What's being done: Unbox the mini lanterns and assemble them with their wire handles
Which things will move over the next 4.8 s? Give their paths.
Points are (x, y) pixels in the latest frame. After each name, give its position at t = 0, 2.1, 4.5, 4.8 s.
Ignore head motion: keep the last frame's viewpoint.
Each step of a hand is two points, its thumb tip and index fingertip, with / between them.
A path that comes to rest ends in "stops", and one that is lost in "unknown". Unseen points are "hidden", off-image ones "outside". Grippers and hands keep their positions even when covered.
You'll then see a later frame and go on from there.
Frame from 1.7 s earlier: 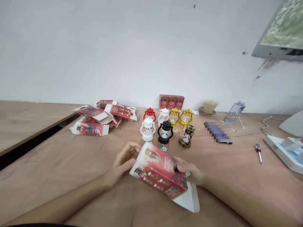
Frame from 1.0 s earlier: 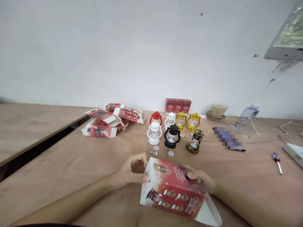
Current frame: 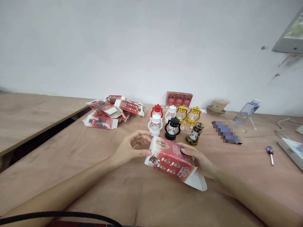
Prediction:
red printed lantern box: (171, 160) (185, 169) (134, 87) (141, 99)
left hand: (153, 153)/(151, 135) (151, 189)/(155, 187) (125, 85)/(118, 84) unknown
right hand: (180, 150)/(172, 148) (209, 189)/(187, 158) (208, 126)/(208, 119) (200, 140)/(202, 127)

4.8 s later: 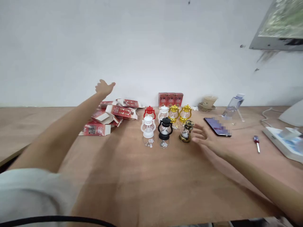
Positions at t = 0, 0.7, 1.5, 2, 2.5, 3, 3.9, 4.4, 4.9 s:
bronze mini lantern: (187, 131) (191, 132) (185, 138) (184, 149) (187, 147) (202, 129) (196, 131) stops
thin wire handle: hidden hidden (190, 120) (191, 141) (196, 138) (187, 131) (186, 146) stops
right hand: (192, 137)/(193, 124) (188, 139)/(181, 136) (180, 149)/(181, 140) (179, 166)/(176, 150) (185, 167)/(180, 153) (192, 134)/(194, 133) (198, 128)/(192, 129) (202, 125)/(192, 126) (204, 124)/(199, 126)

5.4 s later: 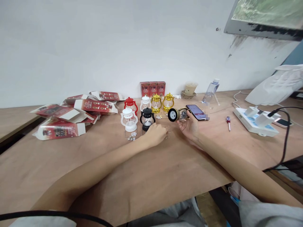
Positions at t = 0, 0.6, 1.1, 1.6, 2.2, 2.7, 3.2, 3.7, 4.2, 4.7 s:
bronze mini lantern: (178, 114) (175, 118) (176, 119) (177, 121) (177, 122) (177, 124) (178, 123) (183, 117) (180, 119) (178, 123)
small gray battery cover: (173, 115) (172, 118) (173, 119) (175, 121) (175, 124) (175, 126) (175, 125) (168, 127) (167, 135) (167, 135)
left hand: (164, 134)/(166, 134) (174, 122)/(171, 117) (175, 125)/(172, 116) (176, 128)/(173, 120) (175, 128)/(173, 124) (174, 129)/(173, 123) (177, 131)/(173, 122) (166, 123)/(165, 124) (170, 122)/(169, 122) (172, 124)/(171, 125)
right hand: (186, 111)/(184, 114) (181, 116)/(178, 116) (182, 117)/(179, 115) (182, 117)/(177, 116) (185, 113)/(177, 117) (183, 114)/(177, 117) (184, 114)/(177, 117) (192, 112)/(187, 114) (189, 113)/(184, 115) (185, 114)/(179, 117)

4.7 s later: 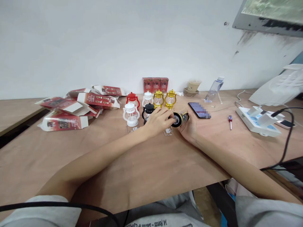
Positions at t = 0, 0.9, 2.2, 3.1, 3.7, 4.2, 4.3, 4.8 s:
bronze mini lantern: (179, 119) (179, 120) (179, 117) (187, 112) (180, 113) (173, 111) (171, 112) (165, 113)
left hand: (174, 120)/(172, 121) (174, 121)/(170, 121) (169, 123)/(169, 123) (162, 134)/(162, 132) (163, 126)/(167, 126) (171, 134)/(172, 128) (171, 134)/(173, 129) (173, 139)/(178, 132)
right hand: (187, 111)/(181, 113) (186, 112)/(181, 114) (188, 108)/(184, 113) (193, 104)/(193, 109) (178, 113)/(184, 106) (173, 116)/(176, 109) (171, 116)/(174, 110) (177, 93)/(176, 89)

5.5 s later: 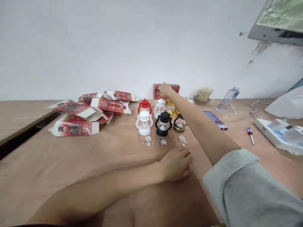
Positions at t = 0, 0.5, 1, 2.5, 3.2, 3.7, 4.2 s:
red printed lantern box: (158, 92) (159, 92) (171, 57) (147, 145) (153, 151) (162, 170) (149, 151)
left hand: (190, 166)/(193, 163) (191, 167)/(193, 162) (188, 176)/(196, 172) (135, 140)/(140, 138) (146, 168)/(139, 146) (146, 171)/(144, 157) (143, 169)/(136, 150)
right hand: (160, 95)/(159, 88) (159, 95)/(158, 86) (178, 71)/(177, 55) (191, 141)/(181, 132) (172, 153)/(168, 152) (179, 153)/(176, 150) (222, 108)/(216, 108)

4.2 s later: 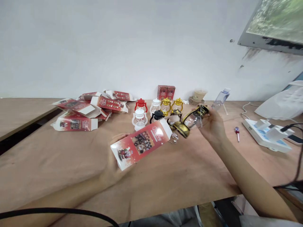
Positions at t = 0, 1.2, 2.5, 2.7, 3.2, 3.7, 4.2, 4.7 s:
red printed lantern box: (141, 144) (130, 152) (126, 153) (127, 153) (120, 149) (121, 148) (128, 148) (106, 86)
left hand: (135, 160)/(129, 142) (137, 164)/(144, 159) (142, 163)/(144, 143) (141, 162)/(143, 142) (134, 155)/(139, 140) (132, 154)/(139, 139) (133, 155)/(142, 142) (118, 109)/(127, 96)
right hand: (206, 108)/(201, 108) (162, 163)/(166, 148) (141, 176)/(153, 154) (144, 171)/(153, 153) (149, 161)/(146, 159) (151, 163)/(141, 155) (145, 174)/(150, 144) (159, 160)/(154, 156)

